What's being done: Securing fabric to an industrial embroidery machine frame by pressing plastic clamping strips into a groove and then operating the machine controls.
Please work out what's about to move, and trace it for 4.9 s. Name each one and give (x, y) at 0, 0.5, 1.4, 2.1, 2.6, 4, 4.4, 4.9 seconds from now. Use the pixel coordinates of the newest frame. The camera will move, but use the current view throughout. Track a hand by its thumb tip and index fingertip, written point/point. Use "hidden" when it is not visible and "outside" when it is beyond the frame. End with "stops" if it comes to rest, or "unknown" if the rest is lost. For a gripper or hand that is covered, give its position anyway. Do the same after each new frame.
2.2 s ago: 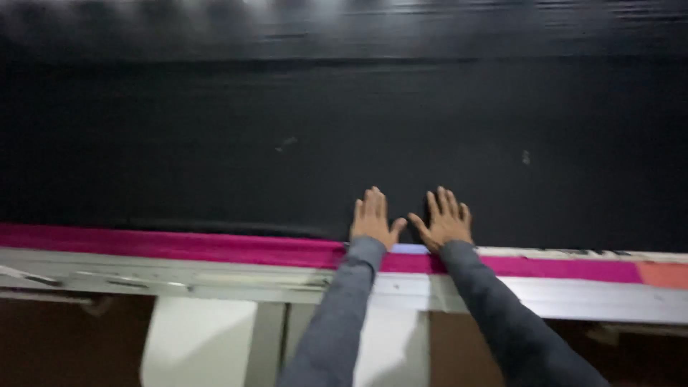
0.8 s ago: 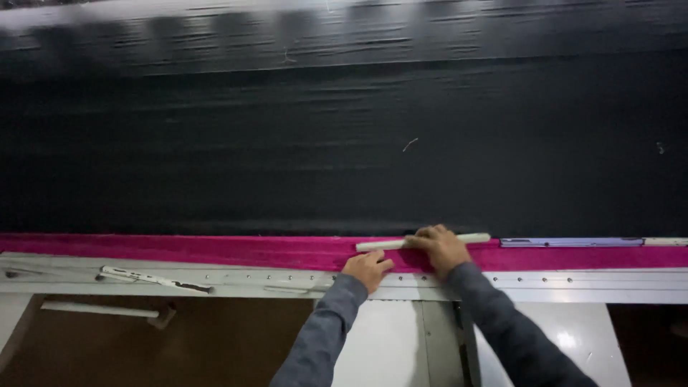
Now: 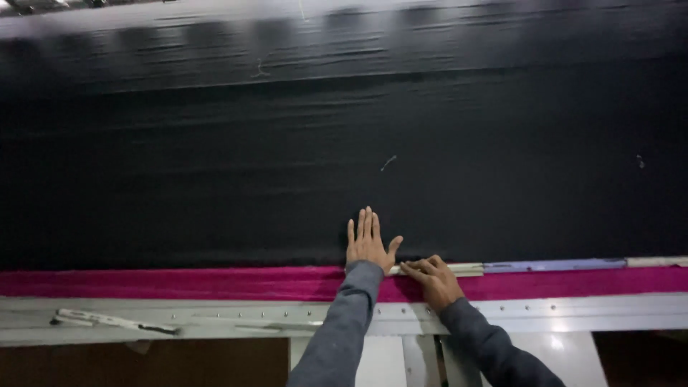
cream plastic clamping strip: (421, 270) (415, 270) (440, 262) stops
white plastic clamping strip: (290, 327) (280, 325) (264, 322) (264, 267) (291, 268) (328, 265) stops
white clamping strip with black marks: (116, 321) (116, 321) (116, 321) (116, 321) (116, 321) (116, 321) (145, 309) (139, 268)
left hand: (403, 238)/(376, 216) (393, 236)/(374, 214) (262, 284)/(260, 272) (251, 298)/(253, 292) (262, 252)/(262, 242) (192, 305)/(204, 282) (149, 280)/(152, 265) (128, 301)/(133, 290)
right hand: (412, 274)/(400, 266) (405, 218)/(395, 241) (244, 344)/(247, 313) (258, 269)/(249, 265) (284, 270)/(274, 268) (236, 268)/(242, 237) (150, 311)/(152, 300) (150, 271)/(154, 265)

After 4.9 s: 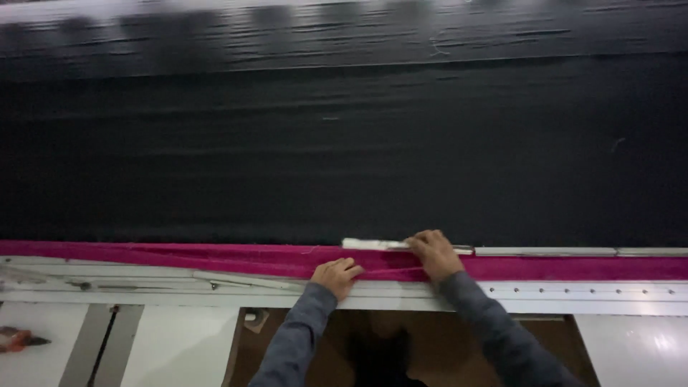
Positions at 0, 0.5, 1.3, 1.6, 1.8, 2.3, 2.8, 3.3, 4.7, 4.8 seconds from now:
white clamping strip with black marks: (409, 246) (413, 251) (414, 258) (413, 252) (429, 250) stops
white plastic clamping strip: (247, 281) (247, 281) (247, 281) (247, 281) (247, 281) (278, 284) (297, 241) (314, 248) (324, 252) (329, 253)
left hand: (355, 280)/(359, 270) (377, 255)/(370, 246) (396, 223)/(377, 205) (396, 222)/(383, 201) (381, 245)/(379, 237) (252, 256)/(254, 241) (249, 276)/(253, 266) (268, 234)/(271, 222) (274, 228)/(268, 204) (272, 230)/(267, 206)
right hand: (412, 249)/(408, 244) (420, 254)/(410, 248) (394, 227)/(413, 201) (398, 217)/(414, 200) (407, 212)/(424, 197) (260, 289)/(256, 279) (271, 246)/(272, 242) (297, 249)/(286, 244) (286, 220)/(311, 203) (285, 219)/(313, 204)

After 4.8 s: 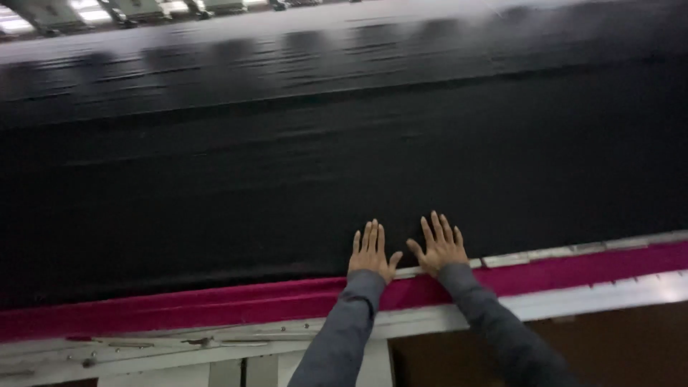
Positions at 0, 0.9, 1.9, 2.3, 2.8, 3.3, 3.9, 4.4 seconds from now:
white plastic clamping strip: (419, 270) (440, 266) stops
white plastic clamping strip: (274, 340) (298, 327) (279, 289) (294, 285) (297, 286) (311, 285) (331, 278) (331, 278)
white clamping strip with dark tip: (131, 342) (131, 342) (131, 342) (131, 342) (131, 342) (131, 342) (143, 338) (135, 319)
white plastic clamping strip: hidden hidden hidden hidden hidden (20, 386) (20, 386) (27, 344)
left hand: (402, 254)/(382, 229) (249, 312)/(243, 304) (245, 330)/(250, 324) (258, 316)/(251, 284) (267, 310)/(259, 282) (259, 300)/(258, 276) (47, 381)/(64, 328) (70, 345)/(78, 317)
right hand: (406, 241)/(423, 222) (298, 309)/(306, 304) (261, 297)/(260, 292) (289, 290)/(278, 284) (251, 263)/(277, 236) (267, 260)/(288, 237) (140, 348)/(141, 330) (150, 320)/(148, 306)

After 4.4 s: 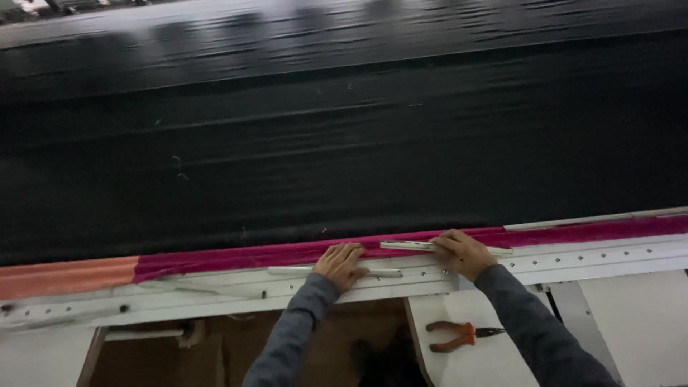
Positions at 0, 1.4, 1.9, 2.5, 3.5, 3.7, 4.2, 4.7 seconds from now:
white clamping strip with dark tip: (444, 248) (437, 239) (439, 243) (441, 243) (473, 238) stops
white plastic clamping strip: (334, 271) hidden hidden hidden hidden (324, 268) (328, 242) (298, 247)
left hand: (368, 274)/(364, 251) (393, 273)/(392, 269) (433, 214)/(406, 191) (429, 212)/(402, 192) (265, 272)/(273, 260) (262, 251)/(271, 240) (270, 281)/(274, 272) (260, 289)/(266, 283)
right hand: (442, 252)/(431, 241) (433, 240)/(417, 238) (436, 246)/(429, 245) (437, 209)/(453, 186) (321, 278)/(315, 273) (319, 282)/(313, 273) (324, 248)/(318, 243) (296, 254)/(291, 253)

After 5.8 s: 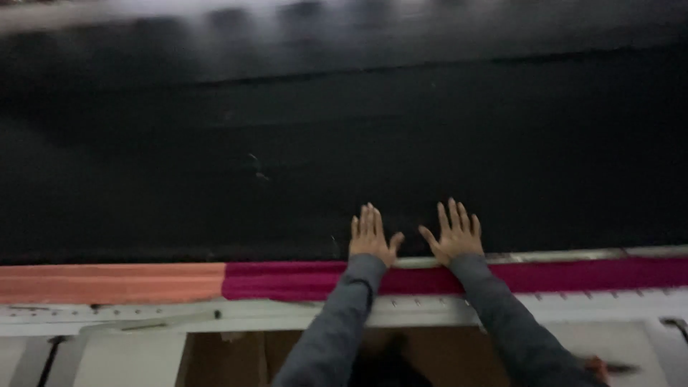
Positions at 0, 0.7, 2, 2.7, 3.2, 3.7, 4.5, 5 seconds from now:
white plastic clamping strip: (419, 261) (441, 259) stops
white plastic clamping strip: hidden hidden (282, 262) (296, 266) (295, 268) (294, 267) (315, 264) (315, 264)
white plastic clamping strip: (148, 324) (148, 324) (148, 324) (148, 324) (148, 324) (148, 324) (148, 324) (166, 313)
left hand: (403, 235)/(378, 213) (243, 301)/(246, 274) (237, 294)/(243, 288) (251, 243)/(254, 239) (266, 242)/(256, 226) (269, 240)/(252, 221) (255, 256)/(258, 242) (119, 310)/(117, 293)
right hand: (422, 228)/(439, 207) (280, 303)/(276, 289) (268, 267)/(264, 260) (282, 270)/(280, 267) (291, 275)/(281, 272) (270, 232)/(285, 222) (299, 236)/(317, 217) (128, 325)/(124, 312)

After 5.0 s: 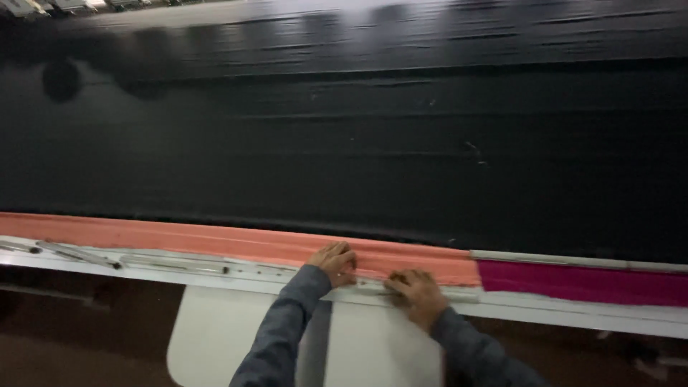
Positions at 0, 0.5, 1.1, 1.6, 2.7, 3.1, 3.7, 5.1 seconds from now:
white plastic clamping strip: (417, 290) (445, 258) (402, 248) stops
white plastic clamping strip: hidden hidden hidden hidden hidden hidden (287, 266) (293, 242)
left hand: (354, 281)/(353, 264) (360, 274)/(361, 256) (361, 244)/(363, 236) (395, 224)/(382, 205) (392, 220)/(374, 199) (361, 247)/(362, 239) (269, 247)/(278, 239) (273, 242)/(276, 230)
right hand: (390, 297)/(384, 284) (435, 263)/(433, 251) (398, 252)/(384, 246) (403, 255)/(394, 252) (403, 218)/(426, 199) (419, 221)/(432, 203) (279, 267)/(280, 256) (293, 254)/(293, 252)

